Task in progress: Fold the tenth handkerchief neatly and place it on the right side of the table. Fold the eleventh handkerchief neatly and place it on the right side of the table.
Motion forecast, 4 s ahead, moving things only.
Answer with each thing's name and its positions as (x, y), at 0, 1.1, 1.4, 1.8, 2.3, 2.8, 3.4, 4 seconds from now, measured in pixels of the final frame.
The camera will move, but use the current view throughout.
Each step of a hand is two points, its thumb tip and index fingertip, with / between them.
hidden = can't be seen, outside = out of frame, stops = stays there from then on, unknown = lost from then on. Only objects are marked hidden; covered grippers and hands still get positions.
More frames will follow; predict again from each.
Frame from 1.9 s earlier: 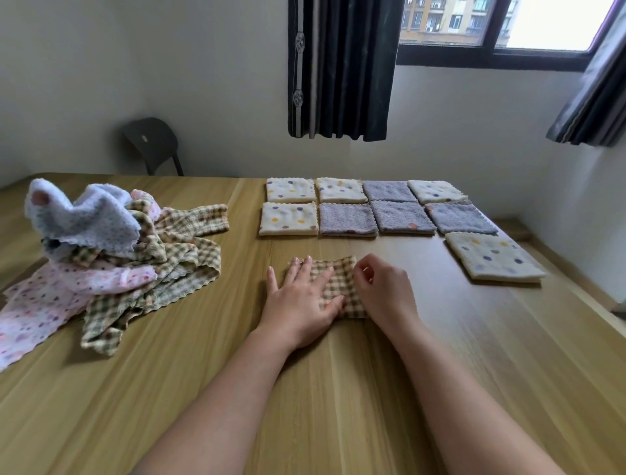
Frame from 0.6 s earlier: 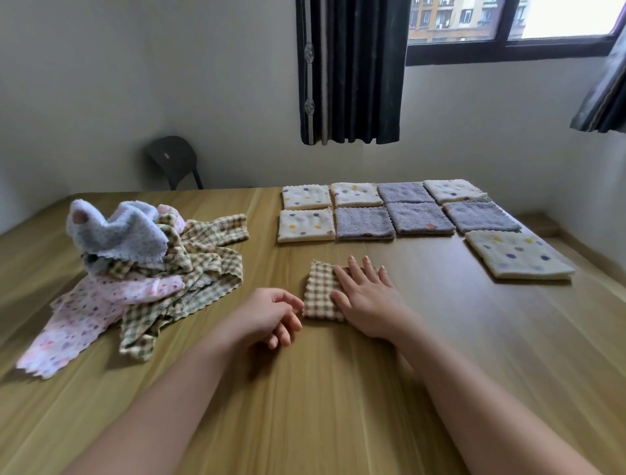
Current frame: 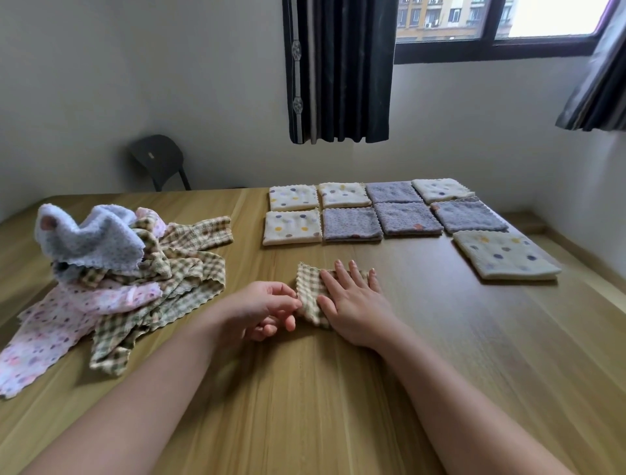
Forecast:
green-brown checkered handkerchief: (335, 294) (336, 296) (349, 294) (383, 299) (419, 257) (429, 256) stops
green-brown checkered handkerchief: (190, 280) (190, 280) (190, 280) (190, 280) (190, 280) (190, 280) (191, 279) (212, 296)
left hand: (302, 304)/(300, 302) (298, 290)/(290, 298) (284, 289)/(279, 286) (278, 297)/(278, 288) (283, 299)/(280, 289) (285, 299)/(284, 288) (176, 302)/(192, 270) (150, 301)/(160, 285)
right hand: (319, 292)/(321, 265) (318, 295)/(321, 266) (348, 286)/(356, 261) (362, 290)/(364, 267) (401, 250)/(415, 236) (399, 243)/(410, 223) (209, 280)/(210, 253) (285, 287)/(271, 285)

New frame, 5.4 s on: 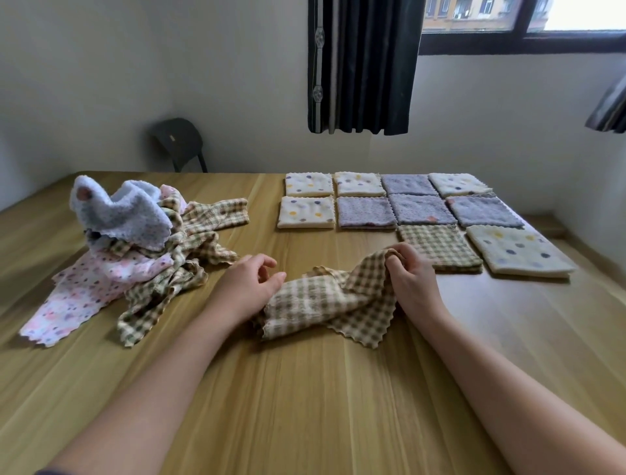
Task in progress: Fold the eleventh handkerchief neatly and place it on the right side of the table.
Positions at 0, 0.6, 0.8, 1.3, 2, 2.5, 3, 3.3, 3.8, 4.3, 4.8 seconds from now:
green-brown checkered handkerchief: (333, 299) (334, 295) (318, 279) (309, 264) (305, 274) (318, 292) (324, 289) (323, 280) (317, 282) (318, 293) (309, 280)
left hand: (285, 271)/(277, 265) (256, 249)/(265, 235) (278, 271)/(284, 236) (301, 298)/(295, 292) (256, 302)/(268, 293) (268, 317)/(276, 322) (274, 309)/(280, 309) (272, 294)/(276, 288) (246, 279)/(249, 276) (245, 271)/(247, 281) (241, 250)/(241, 264)
right hand: (390, 256)/(379, 258) (391, 253)/(386, 246) (388, 263)/(388, 240) (334, 315)/(334, 278) (355, 301)/(353, 304) (362, 275)/(367, 294) (360, 279)/(356, 242) (328, 324)/(324, 282) (379, 273)/(378, 282) (385, 274)/(393, 293) (369, 241)/(370, 250)

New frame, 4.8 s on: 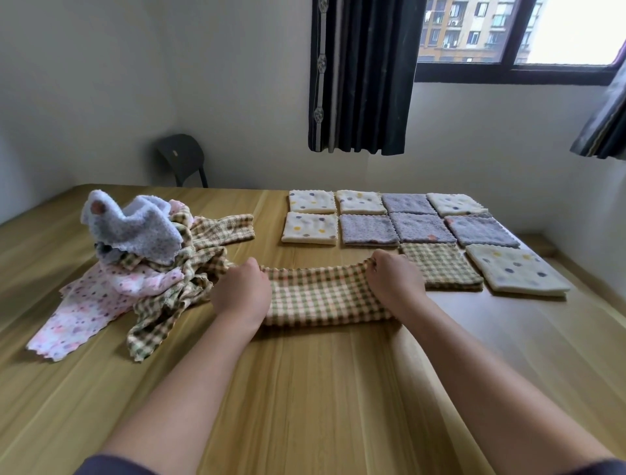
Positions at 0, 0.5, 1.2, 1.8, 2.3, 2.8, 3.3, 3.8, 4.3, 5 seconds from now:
green-brown checkered handkerchief: (319, 295) (318, 295) (323, 295) (336, 308) (340, 298) stops
left hand: (252, 265)/(252, 278) (257, 262)/(254, 258) (308, 298)/(299, 269) (313, 343)/(306, 326) (314, 323)/(304, 319) (312, 317)/(312, 313) (310, 276)/(310, 285) (306, 267)/(299, 276) (331, 282)/(328, 274) (328, 287)/(316, 261)
right hand: (375, 258)/(376, 267) (373, 263)/(377, 250) (342, 289)/(351, 264) (360, 312)/(347, 308) (353, 337)/(325, 306) (359, 317)/(342, 309) (365, 274)/(363, 292) (361, 270)/(362, 277) (356, 273)/(368, 270) (347, 283)/(351, 264)

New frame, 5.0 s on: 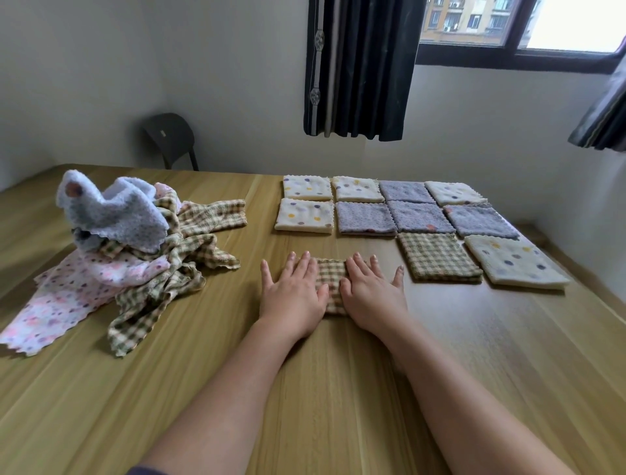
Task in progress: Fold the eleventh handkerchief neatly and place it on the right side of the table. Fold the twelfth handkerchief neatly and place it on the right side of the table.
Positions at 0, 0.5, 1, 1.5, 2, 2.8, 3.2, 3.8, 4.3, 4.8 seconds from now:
green-brown checkered handkerchief: (332, 286) (328, 278) (334, 274) (344, 268) (371, 257) stops
green-brown checkered handkerchief: (167, 283) (167, 283) (167, 283) (167, 283) (167, 283) (167, 283) (185, 271) (180, 265) (256, 299) (301, 318)
left hand: (324, 278)/(312, 251) (312, 275)/(304, 252) (320, 270)/(321, 265) (326, 278)/(328, 259) (305, 276)/(302, 253) (291, 277)/(295, 264) (180, 283)/(181, 255) (166, 274)/(161, 239) (183, 285)/(185, 261) (273, 297)/(271, 309)
right hand: (344, 275)/(349, 255) (338, 278)/(327, 266) (349, 268)/(348, 271) (353, 271)/(352, 271) (359, 262)/(358, 263) (355, 261)/(351, 246) (292, 297)/(281, 285) (238, 258)/(223, 253) (341, 311)/(326, 306) (329, 324)/(328, 304)

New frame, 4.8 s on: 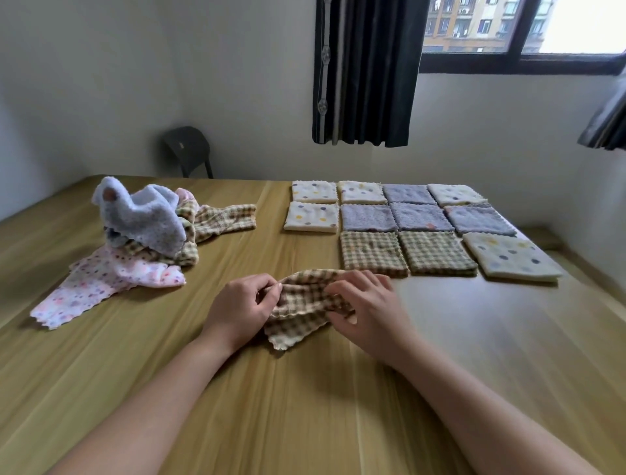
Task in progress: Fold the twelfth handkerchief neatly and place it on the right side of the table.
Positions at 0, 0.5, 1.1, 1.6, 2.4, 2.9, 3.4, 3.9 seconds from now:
green-brown checkered handkerchief: (305, 304) (314, 317) (298, 348) (296, 363) (294, 351) (290, 357) (288, 355) (285, 343)
left hand: (281, 285)/(279, 297) (292, 316)/(294, 304) (270, 288)/(272, 283) (272, 291)/(264, 295) (279, 319)/(280, 279) (270, 393)/(265, 376) (254, 432)/(255, 417) (213, 361)/(212, 359)
right hand: (331, 310)/(330, 294) (363, 284)/(355, 282) (351, 296)/(341, 287) (325, 319)/(318, 321) (322, 326)/(315, 301) (324, 348)/(314, 322) (345, 405)/(335, 398) (360, 354)/(360, 361)

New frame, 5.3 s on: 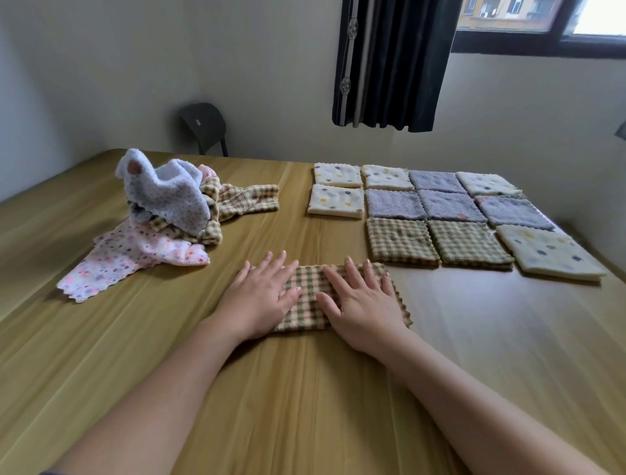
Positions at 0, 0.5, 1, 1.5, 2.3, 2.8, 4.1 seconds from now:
green-brown checkered handkerchief: (315, 297) (300, 320) (305, 311) (310, 274) (316, 265) (315, 255) (318, 256)
left hand: (298, 284)/(297, 255) (288, 257)/(268, 284) (302, 302)/(306, 293) (310, 298)/(300, 297) (284, 286)/(292, 278) (282, 241)/(281, 256) (308, 258)/(303, 237)
right hand: (319, 290)/(325, 261) (332, 280)/(336, 290) (345, 286)/(328, 283) (358, 294)/(329, 271) (349, 285)/(333, 268) (347, 242)/(348, 261) (333, 252)/(323, 238)

